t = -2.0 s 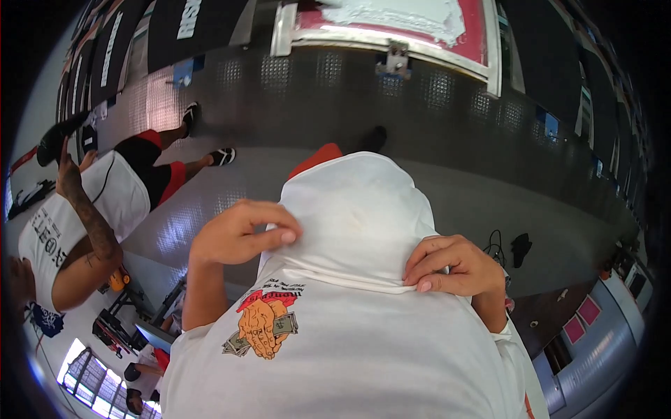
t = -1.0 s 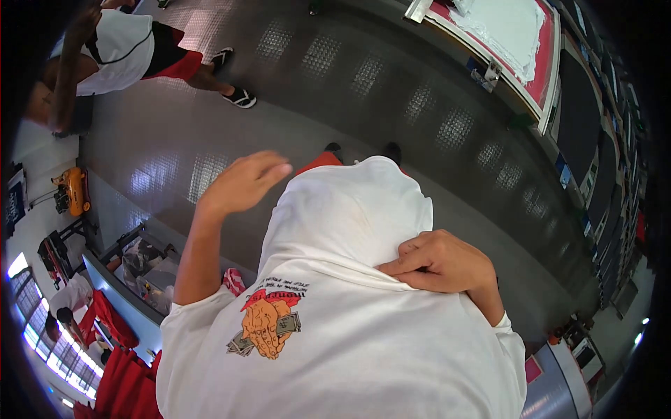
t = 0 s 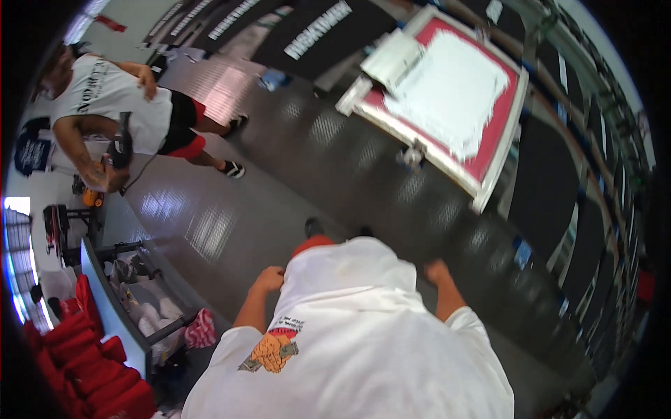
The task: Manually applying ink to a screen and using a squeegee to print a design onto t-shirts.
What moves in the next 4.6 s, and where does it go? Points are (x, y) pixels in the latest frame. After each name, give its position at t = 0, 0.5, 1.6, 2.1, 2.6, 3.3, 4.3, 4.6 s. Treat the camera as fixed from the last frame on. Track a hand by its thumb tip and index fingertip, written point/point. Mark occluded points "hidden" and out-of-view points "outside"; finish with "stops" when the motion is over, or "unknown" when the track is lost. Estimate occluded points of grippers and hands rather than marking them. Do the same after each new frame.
left hand: (287, 276)/(282, 273) (287, 252)/(287, 257) (195, 386)/(193, 373) (267, 188)/(263, 179) (257, 270)/(252, 275) (214, 205)/(218, 193) (264, 220)/(263, 218) (270, 315)/(272, 318)
right hand: (423, 262)/(426, 263) (394, 243)/(387, 247) (544, 322)/(541, 306) (457, 184)/(450, 193) (434, 269)/(432, 272) (360, 225)/(361, 227) (420, 193)/(418, 196) (378, 219)/(381, 222)

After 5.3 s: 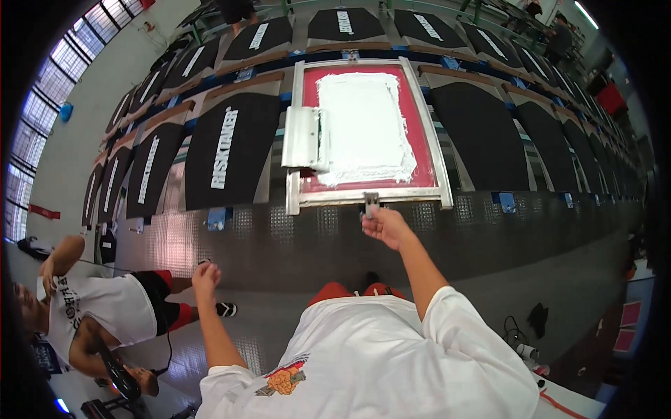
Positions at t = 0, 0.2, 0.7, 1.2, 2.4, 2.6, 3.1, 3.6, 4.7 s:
aluminum squeegee with green blade: (304, 138) (304, 138) (314, 125) (360, 63) (358, 111) (359, 84) (359, 92) (368, 168) (357, 84)
left hand: (213, 264)/(211, 261) (274, 172)/(264, 164) (316, 132)/(301, 129) (344, 74)/(351, 63) (330, 122)/(334, 118) (334, 91)/(335, 86) (331, 99)/(336, 97) (336, 176)/(342, 169) (344, 93)/(348, 85)
right hand: (372, 204)/(367, 210) (365, 217)/(361, 220) (377, 213)/(367, 226) (365, 239)/(374, 247) (388, 120)/(384, 119) (386, 93)/(384, 89) (387, 98)/(382, 97) (403, 178)/(393, 169) (364, 231)/(368, 232)

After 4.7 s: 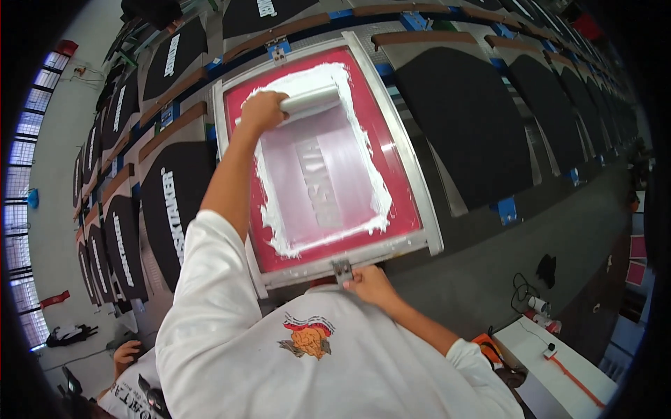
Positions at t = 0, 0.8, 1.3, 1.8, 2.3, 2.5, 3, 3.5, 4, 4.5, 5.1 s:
red printing screen with aluminum frame: (318, 157) (316, 156) (403, 130) (445, 120) (456, 125) (452, 125) (448, 119) (460, 118) stops
aluminum squeegee with green blade: (296, 106) (242, 190) (332, 152) (406, 139) (442, 55) (441, 79) (501, 172) (494, 183) (475, 161) (498, 196) (481, 175)
left hand: (285, 116)/(288, 101) (239, 192)/(240, 192) (335, 157)/(325, 155) (409, 138)/(396, 139) (439, 67)/(430, 53) (431, 85)/(436, 74) (487, 183)/(493, 167) (481, 193)/(486, 178) (445, 172)/(451, 170) (473, 209)/(475, 202) (452, 182)/(453, 171)
right hand: (346, 284)/(351, 280) (428, 189)/(442, 192) (506, 184)/(492, 194) (528, 158)/(520, 170) (502, 239)/(498, 238) (493, 239)/(489, 235) (487, 227)/(483, 229) (512, 219)/(506, 208) (496, 155)/(495, 157) (520, 192)/(513, 185) (508, 173)/(496, 164)

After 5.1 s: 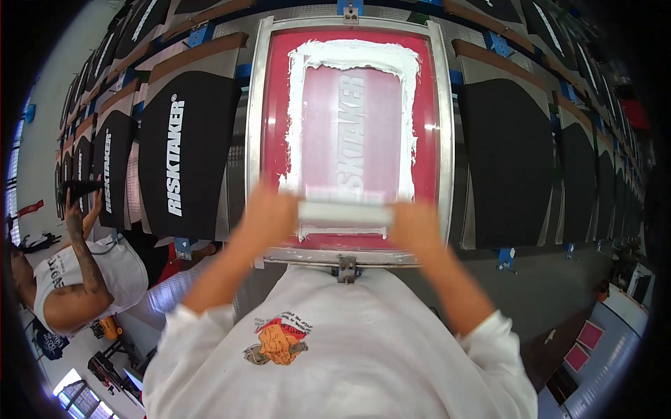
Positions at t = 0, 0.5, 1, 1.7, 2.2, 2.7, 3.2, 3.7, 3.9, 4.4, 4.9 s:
red printing screen with aluminum frame: (350, 136) (350, 136) (356, 135) (353, 130) (355, 133) (405, 130) (403, 129) (410, 141) (408, 135) (411, 129) (414, 136)
aluminum squeegee with green blade: (345, 214) (360, 57) (368, 27) (349, 237) (269, 155) (304, 135) (308, 145) (423, 41) (412, 83) (420, 225) (404, 238)
left hand: (292, 212)/(302, 200) (314, 63)/(314, 52) (354, 37)/(357, 20) (336, 243)/(347, 230) (265, 155)/(262, 153) (300, 138)/(298, 132) (303, 147)/(303, 140) (405, 49)/(408, 29) (392, 88)/(409, 76) (386, 234)/(408, 215) (360, 244)/(373, 227)
right hand: (397, 223)/(387, 206) (403, 70)/(396, 56) (364, 282)/(363, 283) (340, 264)/(346, 256) (447, 211)/(440, 217) (483, 240)/(468, 241) (492, 225)/(482, 229) (396, 303)/(397, 295) (385, 295)/(390, 291) (389, 279)/(392, 273) (439, 240)/(444, 236)

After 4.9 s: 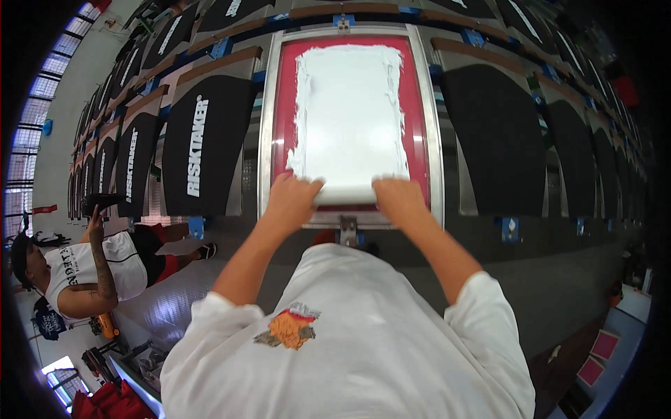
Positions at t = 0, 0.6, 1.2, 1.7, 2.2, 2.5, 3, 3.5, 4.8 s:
red printing screen with aluminum frame: (349, 117) (349, 117) (349, 117) (349, 117) (349, 117) (348, 127) (345, 120) (346, 121) (490, 132)
aluminum squeegee with green blade: (345, 194) (341, 144) (346, 87) (342, 89) (341, 40) (341, 50) (351, 207) (270, 139) (446, 128)
left hand: (309, 202)/(318, 187) (297, 143)/(299, 138) (308, 91)/(309, 85) (304, 97)/(307, 92) (330, 47)/(336, 33) (331, 57)/(338, 44) (333, 213)/(346, 200) (266, 138)/(265, 140) (449, 129)/(438, 125)
right hand: (378, 193)/(381, 189) (391, 142)/(384, 139) (383, 96)/(383, 87) (380, 87)/(376, 86) (385, 193)/(386, 200) (344, 256)/(348, 253) (343, 235)/(350, 230) (440, 181)/(457, 181) (546, 191)/(549, 190)

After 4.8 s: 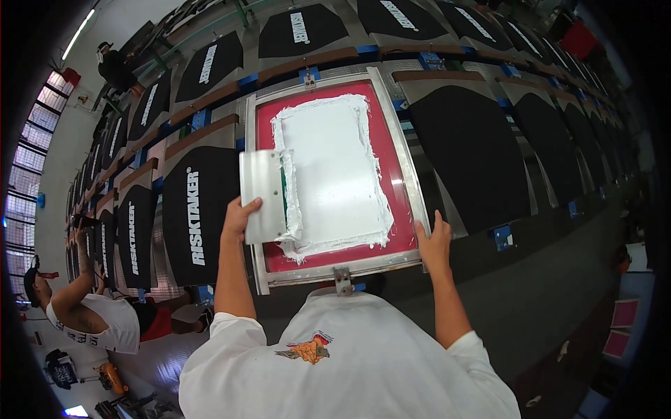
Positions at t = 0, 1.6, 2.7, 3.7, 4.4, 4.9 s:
aluminum squeegee with green blade: (264, 196) (327, 236) (332, 242) (337, 238) (329, 213) (314, 106)
left hand: (260, 198)/(260, 195) (303, 250)/(314, 233) (309, 252)/(322, 236) (300, 251)/(305, 244) (292, 230)/(296, 217) (310, 115)/(308, 102)
right hand: (425, 219)/(437, 214) (463, 304)/(458, 294) (368, 259)/(376, 236) (378, 232)/(369, 228) (372, 210)/(361, 202) (349, 142)/(353, 138)

